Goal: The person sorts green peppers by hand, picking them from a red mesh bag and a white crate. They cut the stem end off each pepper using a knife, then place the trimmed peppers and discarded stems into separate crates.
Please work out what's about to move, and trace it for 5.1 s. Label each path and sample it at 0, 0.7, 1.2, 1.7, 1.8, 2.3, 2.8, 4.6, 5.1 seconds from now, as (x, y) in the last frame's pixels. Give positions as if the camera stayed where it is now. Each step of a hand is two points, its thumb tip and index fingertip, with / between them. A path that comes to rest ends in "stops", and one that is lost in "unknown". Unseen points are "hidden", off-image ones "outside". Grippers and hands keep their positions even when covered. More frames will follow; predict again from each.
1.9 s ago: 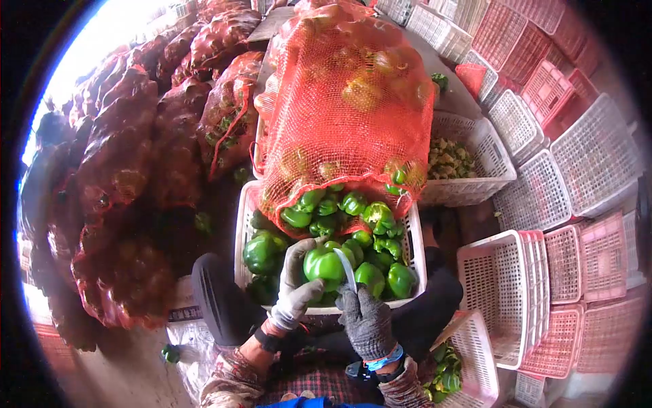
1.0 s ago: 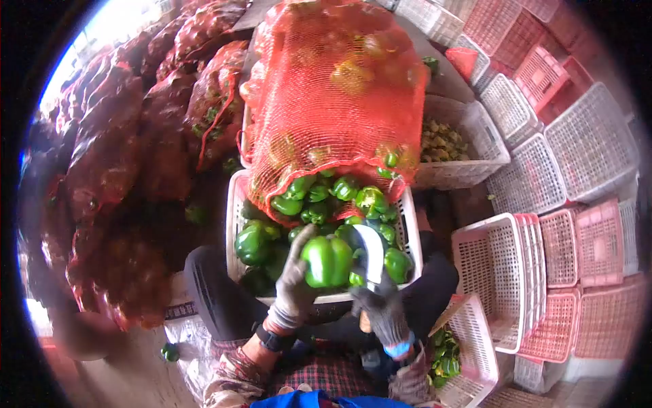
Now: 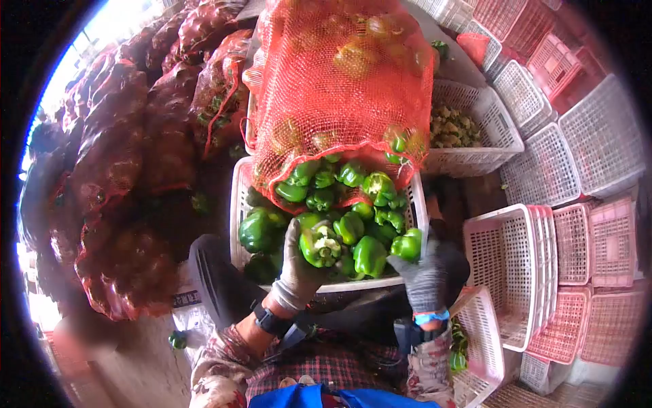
curved knife: (424, 245) (328, 263) (397, 202) (452, 150) (465, 137) hidden hidden hidden (462, 172)
green bell pepper: (321, 245) (316, 272) (324, 258) (331, 245) hidden hidden hidden hidden hidden
green bell pepper: (379, 188) (379, 188) (379, 188) (379, 188) (373, 183) hidden hidden hidden (329, 253)
left hand: (289, 221)/(328, 221) (308, 249)/(320, 250) (297, 234)/(309, 229) (340, 240)/(339, 228) (368, 211)/(369, 184) (386, 207)/(382, 180) unknown
right hand: (393, 259)/(414, 241) (312, 296)/(310, 262) (321, 264)/(322, 248) (483, 123)/(498, 110) (448, 159)/(452, 136) (311, 232)/(308, 206) unknown

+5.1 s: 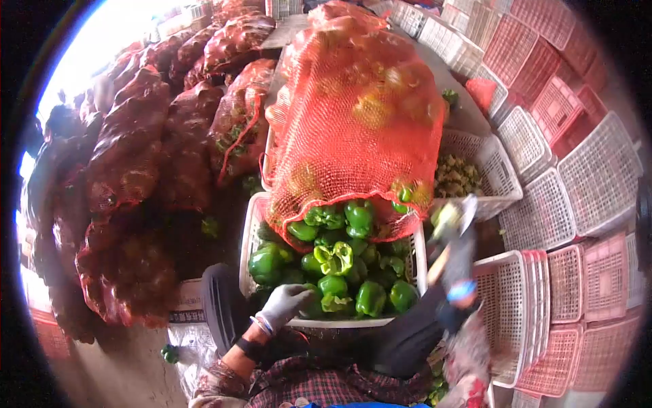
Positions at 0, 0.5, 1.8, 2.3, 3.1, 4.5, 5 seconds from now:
curved knife: (461, 224) (386, 253) (327, 299) (346, 288) (379, 292) (395, 269) (408, 258)
green bell pepper: (324, 215) (329, 213) (298, 292) (312, 291) (340, 307) (315, 284) hidden
left hand: (312, 293)/(311, 295) (337, 211)/(308, 202) (305, 298)/(287, 267) (310, 305)/(290, 257) (316, 286)/(345, 287) (308, 276)/(319, 263) (368, 226)/(350, 196)
right hand: (445, 221)/(446, 216) (382, 259)/(377, 251) (319, 312)/(325, 307) (319, 311)/(337, 273) (360, 317)/(360, 290) (380, 274)/(389, 249) (411, 271)/(413, 268)

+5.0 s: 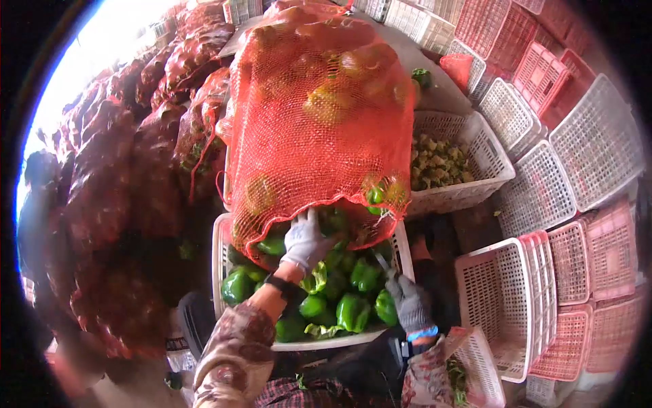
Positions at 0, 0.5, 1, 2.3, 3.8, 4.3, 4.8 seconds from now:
curved knife: (387, 269) (346, 273) (293, 323) (327, 333) (345, 313) (359, 325) (330, 311)
green bell pepper: (331, 221) (316, 279) (265, 323) (314, 353) (342, 332) (349, 343) (330, 327)
left hand: (338, 237)/(314, 207) (323, 321)/(292, 268) (271, 350)/(246, 301) (317, 374)/(312, 339) (341, 330)/(341, 326) (345, 340)/(353, 343) (330, 331)/(329, 319)
right hand: (392, 284)/(395, 279) (324, 294)/(332, 279) (298, 357)/(299, 343) (309, 377)/(314, 343) (332, 351)/(342, 305) (339, 365)/(346, 327) (341, 328)/(332, 308)

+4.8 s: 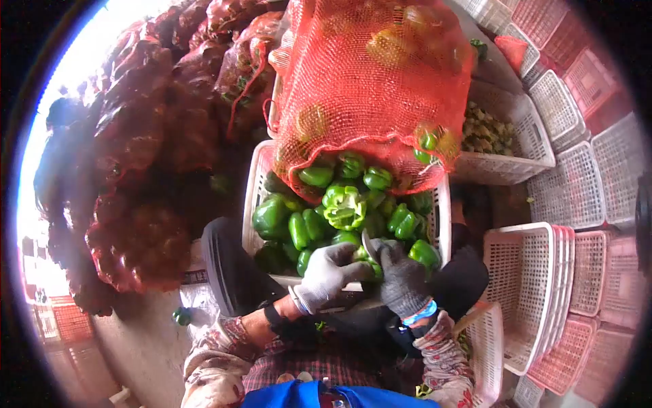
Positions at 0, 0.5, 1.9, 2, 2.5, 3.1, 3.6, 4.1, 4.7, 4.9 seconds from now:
curved knife: (370, 248) (399, 215) (426, 209) (427, 209) (380, 262) (362, 239) (329, 239) (366, 242) stops
green bell pepper: (366, 265) (327, 226) hidden hidden hidden hidden hidden hidden hidden hidden
large green bell pepper: (436, 141) (436, 141) (408, 161) (389, 188) (365, 213) (307, 208) (315, 219) (314, 233) (341, 251) (342, 250)
left hand: (368, 268)/(368, 256) (322, 230)/(328, 213) (414, 163)/(409, 146) (388, 181)/(376, 166) (346, 271)/(309, 193) (294, 255)/(272, 179) (312, 249)/(281, 196) (300, 272)/(285, 193) (339, 267)/(325, 223) (328, 261)/(324, 220)
right hand: (378, 269)/(374, 244) (371, 239)/(406, 203) (425, 228)/(429, 226) (412, 222)/(419, 212) (394, 245)/(374, 239) (349, 260)/(354, 252) (325, 256)/(341, 269) (327, 270)/(359, 226) (334, 271)/(356, 240) (344, 267)/(356, 239)

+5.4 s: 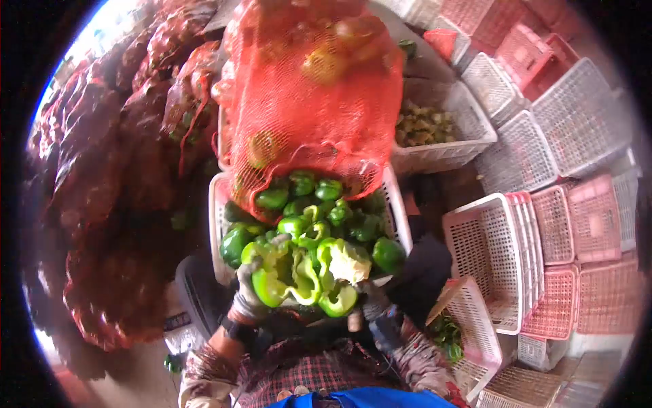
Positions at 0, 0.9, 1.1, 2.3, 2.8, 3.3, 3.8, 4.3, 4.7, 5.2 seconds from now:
curved knife: (362, 246) (433, 239) (369, 263) hidden hidden (371, 247) (329, 254) (309, 278) (309, 291) (319, 272)
large green bell pepper: (311, 273) (397, 235) (344, 258) (338, 224) stops
yellowish green bell pepper: (263, 148) (263, 148) (263, 148) (263, 148) (263, 148) (270, 190) (287, 283) (278, 267) (255, 247) (296, 288)
left hand: (252, 259)/(287, 238) (390, 226)/(390, 214) (359, 258)/(353, 244) (386, 309)/(393, 286) (275, 208)/(282, 184) (286, 218)/(268, 184) (265, 253)/(302, 248) (286, 285)/(264, 239) (234, 255)/(234, 224) (310, 308)/(297, 273)
right hand: (356, 290)/(336, 281) (399, 255)/(432, 226) (349, 289)/(371, 249) (392, 301)/(406, 281) (448, 304)/(448, 289) (361, 257)/(354, 248) (312, 289)/(309, 241) (305, 295)/(309, 295) (309, 304)/(313, 294) (299, 312)/(305, 274)

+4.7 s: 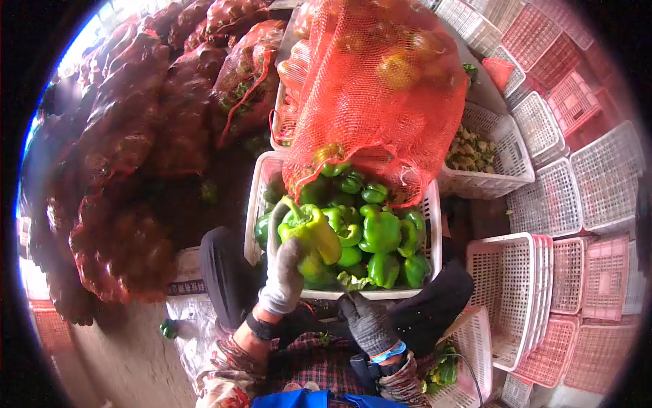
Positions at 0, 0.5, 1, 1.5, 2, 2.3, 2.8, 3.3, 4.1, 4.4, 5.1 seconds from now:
curved knife: (344, 289) (360, 273) (368, 282) (388, 181) (370, 265) (371, 264) (385, 266) (397, 267) (338, 270) (341, 283) (370, 257)
yellowish green bell pepper: (311, 236) (339, 285) (350, 304) (311, 263) (352, 273) (350, 283) (308, 250) hidden hidden hidden hidden
green bell pepper: (332, 159) (332, 159) (332, 159) (332, 159) (332, 159) (332, 159) (332, 159) (337, 154) (318, 254) (322, 261) (343, 276)
left hand: (291, 240)/(289, 207) (345, 306)/(336, 269) (341, 307)/(359, 293) (319, 271)/(312, 239) (352, 291)/(351, 253) (362, 307)/(356, 268) (309, 261)/(308, 222) (344, 169)/(327, 133) (319, 267)/(288, 223) (319, 269)/(295, 228) (352, 298)/(328, 243)
right hand: (342, 302)/(347, 293) (331, 308)/(345, 271) (361, 313)/(352, 287) (363, 208)/(390, 181) (346, 274)/(354, 256) (369, 275)/(360, 267) (494, 148)/(500, 145) (400, 281)/(401, 274) (340, 292)/(341, 283) (340, 297)/(346, 296) (339, 300)/(357, 255)

